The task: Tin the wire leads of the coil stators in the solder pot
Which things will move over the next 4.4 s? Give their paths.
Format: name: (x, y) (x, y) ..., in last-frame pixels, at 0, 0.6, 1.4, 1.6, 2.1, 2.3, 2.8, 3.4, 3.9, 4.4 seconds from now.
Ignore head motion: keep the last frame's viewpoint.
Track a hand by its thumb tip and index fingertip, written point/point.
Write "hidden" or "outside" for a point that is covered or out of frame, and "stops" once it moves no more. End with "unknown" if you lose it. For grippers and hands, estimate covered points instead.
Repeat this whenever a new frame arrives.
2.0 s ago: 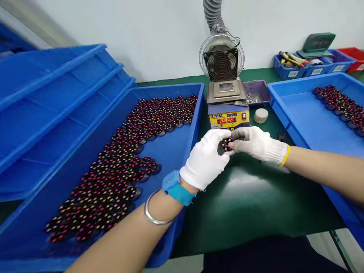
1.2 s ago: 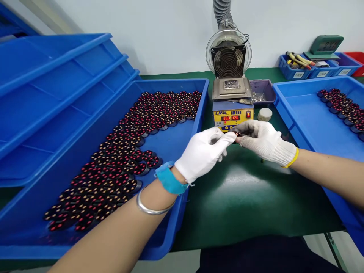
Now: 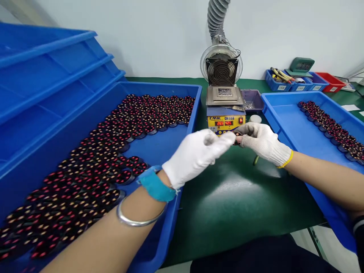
black coil stator with copper windings: (237, 138) (230, 80) (221, 86) (221, 77) (205, 121) (214, 124) (222, 85) (218, 134) (215, 135) (217, 138)
left hand: (232, 140)/(221, 151) (239, 162)/(229, 170) (235, 171)/(227, 174) (235, 165)/(229, 166) (216, 131)/(215, 128) (216, 132)/(216, 127) (222, 133)/(222, 138) (228, 144)/(226, 122) (226, 142)/(216, 125) (229, 144)/(219, 129)
right hand: (235, 139)/(234, 134) (230, 79)/(232, 74) (226, 86)/(224, 81) (224, 80)/(223, 74) (205, 122)/(202, 111) (210, 126)/(209, 124) (221, 85)/(224, 83) (216, 132)/(208, 118) (224, 148)/(220, 140) (228, 143)/(225, 136)

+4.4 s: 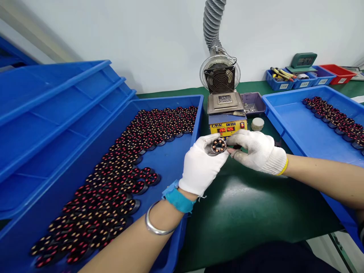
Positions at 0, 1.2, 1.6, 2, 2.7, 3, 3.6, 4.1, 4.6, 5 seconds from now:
black coil stator with copper windings: (218, 146) (224, 147) (235, 172) (233, 170) (230, 159) (228, 152) (222, 145) (224, 149) (235, 160) (237, 107)
left hand: (231, 150)/(220, 136) (237, 153)/(224, 139) (241, 151)/(247, 164) (232, 143)/(236, 158) (218, 138)/(226, 146) (241, 157)/(235, 144) (228, 151)/(223, 134) (231, 152)/(225, 138) (242, 168)/(243, 150) (236, 166)/(229, 151)
right hand: (230, 150)/(227, 143) (238, 147)/(234, 145) (242, 165)/(241, 164) (240, 163)/(242, 165) (244, 150)/(241, 152) (244, 152)/(241, 150) (233, 150)/(230, 145) (237, 147)/(236, 151) (237, 159)/(224, 150) (238, 111)/(238, 106)

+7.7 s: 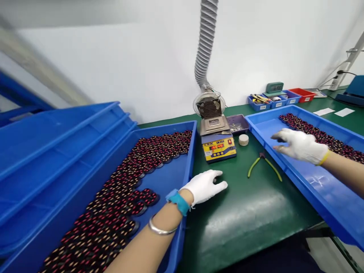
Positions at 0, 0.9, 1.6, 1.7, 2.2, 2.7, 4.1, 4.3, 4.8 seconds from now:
flat metal solder scraper: (225, 133) (233, 118) (225, 119) (222, 119) (220, 119) (220, 119) (215, 119) (211, 118) (206, 120)

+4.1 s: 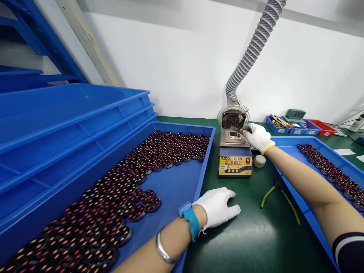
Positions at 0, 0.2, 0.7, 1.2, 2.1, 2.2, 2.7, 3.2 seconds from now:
flat metal solder scraper: (238, 133) (236, 131) (230, 132) (245, 130) (243, 141) (243, 140) (245, 140) (258, 137)
right hand: (244, 131)/(244, 131) (239, 128)/(239, 128) (231, 129)/(232, 125) (246, 128)/(246, 129) (248, 142)/(246, 141) (250, 141)/(247, 140) (249, 141)/(247, 140) (260, 138)/(258, 137)

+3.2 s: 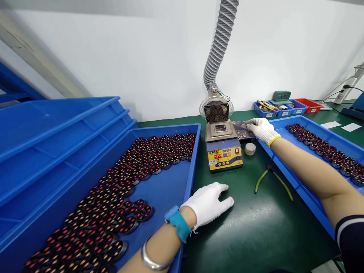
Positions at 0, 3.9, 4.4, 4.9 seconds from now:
flat metal solder scraper: (244, 126) hidden hidden (222, 145)
black coil stator with red windings: hidden (139, 249) (224, 176) (223, 180)
left hand: (234, 200)/(228, 189) (156, 250)/(150, 245) (237, 188)/(229, 172) (228, 184)/(222, 174)

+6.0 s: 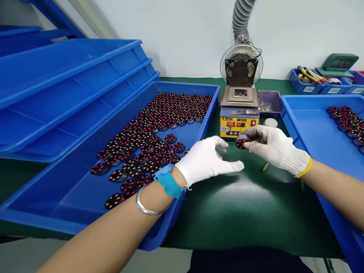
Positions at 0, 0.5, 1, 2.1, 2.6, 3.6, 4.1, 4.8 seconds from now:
black coil stator with red windings: (242, 141) (241, 141) (244, 135) (241, 137) (253, 92) (244, 85) (221, 109) (247, 86)
left hand: (244, 169)/(229, 155) (233, 140)/(226, 149) (237, 150)/(236, 136) (235, 143)/(233, 151) (247, 179)/(241, 181) (243, 182)/(242, 176) (230, 136)/(225, 129) (235, 144)/(235, 138)
right hand: (245, 145)/(241, 139) (243, 143)/(242, 138) (246, 133)/(244, 132) (241, 139)/(241, 135) (254, 92)/(254, 91) (241, 82)/(245, 79) (221, 103)/(224, 104) (246, 85)/(249, 85)

